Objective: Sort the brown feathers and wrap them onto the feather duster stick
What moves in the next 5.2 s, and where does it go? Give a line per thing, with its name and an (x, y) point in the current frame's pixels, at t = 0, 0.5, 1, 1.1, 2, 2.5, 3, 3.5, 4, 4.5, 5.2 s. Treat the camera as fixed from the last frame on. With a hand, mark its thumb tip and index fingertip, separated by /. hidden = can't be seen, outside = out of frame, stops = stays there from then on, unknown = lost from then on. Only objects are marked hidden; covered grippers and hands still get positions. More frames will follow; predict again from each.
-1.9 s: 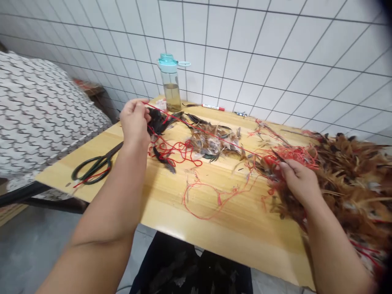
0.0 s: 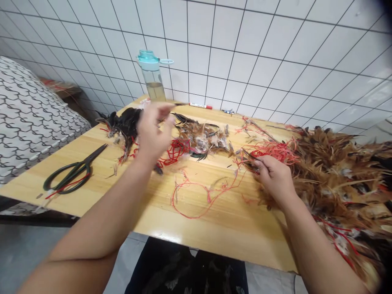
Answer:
black scissors: (73, 172) (73, 172) (73, 172) (73, 172) (73, 172) (73, 172) (73, 172) (72, 171) (79, 163) (190, 214) (217, 202)
long red string: (211, 140) (231, 152) (192, 132) (204, 140) (228, 146) (228, 167) hidden hidden hidden hidden hidden
left hand: (174, 121)/(174, 112) (209, 143)/(212, 137) (117, 107)/(112, 100) (152, 115)/(150, 108) (201, 137)/(194, 142) (224, 162)/(220, 166) (211, 152)/(213, 153) (67, 178)/(66, 173) (77, 171)/(73, 168) (204, 233)/(203, 220) (223, 213)/(221, 210)
right hand: (256, 162)/(253, 166) (254, 165)/(249, 168) (268, 156)/(263, 157) (264, 158)/(259, 159) (272, 158)/(268, 155) (229, 189)/(232, 156) (235, 171)/(233, 173) (236, 176)/(233, 174) (233, 177)/(229, 175) (241, 170)/(234, 171) (238, 179)/(233, 174)

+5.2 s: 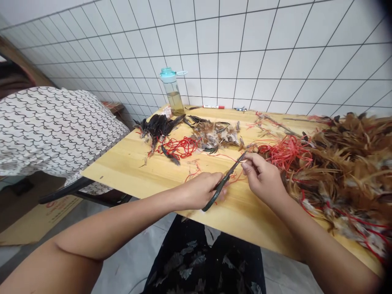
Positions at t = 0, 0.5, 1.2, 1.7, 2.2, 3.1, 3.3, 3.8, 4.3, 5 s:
black scissors: (222, 183) (227, 201) (222, 189) (133, 147) (132, 154) (130, 156) stops
left hand: (227, 193)/(226, 192) (228, 218)/(239, 222) (235, 197)/(233, 200) (139, 153)/(134, 155) (131, 157)/(124, 160) (187, 146)/(185, 149) (185, 156)/(183, 161) (145, 138)/(146, 141) (176, 149)/(178, 149) (216, 122)/(222, 123)
right hand: (243, 165)/(238, 161) (243, 195)/(225, 155) (232, 179)/(239, 188) (239, 163)/(248, 175) (237, 165)/(246, 177) (262, 156)/(264, 152) (256, 159)/(257, 148) (267, 153)/(269, 138) (248, 161)/(246, 155) (243, 167)/(242, 169)

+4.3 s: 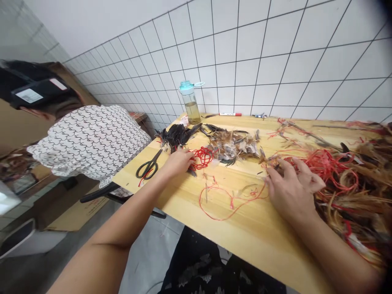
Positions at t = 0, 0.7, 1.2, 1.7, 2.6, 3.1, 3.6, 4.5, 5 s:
brown feather duster on a stick: hidden hidden hidden hidden hidden outside outside outside (342, 50)
left hand: (192, 160)/(194, 160) (237, 143)/(244, 144) unknown
right hand: (270, 178)/(267, 171) (264, 183)/(262, 186) (265, 181)/(264, 186) (266, 177)/(265, 182) unknown

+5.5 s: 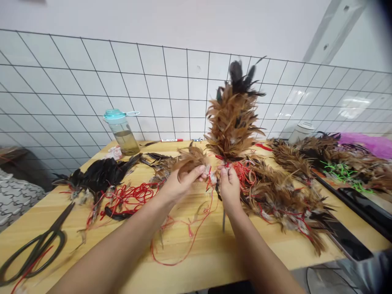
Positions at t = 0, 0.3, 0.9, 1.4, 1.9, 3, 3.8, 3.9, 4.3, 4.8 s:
brown feather duster on a stick: (233, 123) (209, 130) (198, 133) (198, 130) (196, 132) (198, 136) (201, 127) (199, 128) (179, 125) (176, 127)
short red binding string: hidden hidden hidden hidden hidden (94, 207) (146, 196) (168, 201) (185, 187) (181, 184)
left hand: (206, 166)/(204, 172) (205, 165)/(204, 170) (206, 169)/(205, 173) (207, 171)/(202, 180) (207, 170)/(205, 178) (93, 193)/(93, 193) (141, 187)/(137, 195) (160, 191)/(158, 199) (179, 182)/(178, 188) (167, 190)/(168, 196)

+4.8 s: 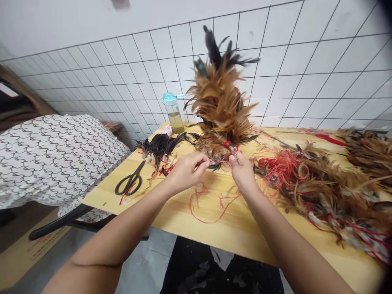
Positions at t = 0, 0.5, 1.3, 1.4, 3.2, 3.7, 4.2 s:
brown feather duster on a stick: (220, 106) (198, 150) (187, 174) (184, 178) (221, 102) (220, 108) (199, 116)
short red binding string: (219, 161) (211, 161) (193, 140) (195, 142) hidden (243, 155) (232, 156)
left hand: (208, 162)/(207, 168) (194, 150)/(196, 154) (175, 116)/(173, 116) (177, 118)/(175, 119) unknown
right hand: (229, 155)/(224, 156) (230, 170)/(227, 172) (240, 175)/(236, 180) (239, 176)/(236, 181) (240, 164)/(244, 172) (242, 163)/(238, 165) (235, 161)/(232, 165)

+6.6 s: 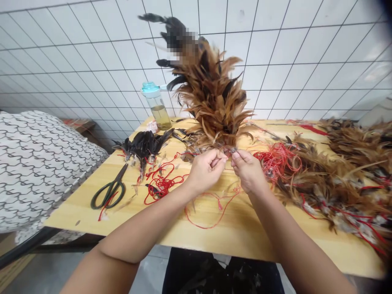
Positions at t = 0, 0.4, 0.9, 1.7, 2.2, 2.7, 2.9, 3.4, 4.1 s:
brown feather duster on a stick: (211, 94) (223, 99) (242, 104) (253, 110) (244, 118) (215, 144) (215, 142) (217, 141) (219, 141)
short red binding string: (228, 155) (229, 153) (231, 154) (233, 155) (230, 157) (221, 164) (221, 164) (224, 168) (225, 169)
left hand: (225, 160)/(226, 164) (225, 160)/(224, 164) (221, 160)/(223, 162) (223, 162)/(228, 158) (229, 164)/(230, 172) (221, 170)/(217, 177) (218, 166)/(211, 174) (219, 167)/(213, 175) (219, 163)/(217, 172)
right hand: (227, 150)/(233, 163) (231, 150)/(233, 160) (236, 147)/(236, 152) (232, 151)/(233, 155) (226, 156)/(225, 160) (220, 164)/(221, 169) (219, 171)/(220, 172) (231, 176)/(232, 175) (239, 180)/(240, 183)

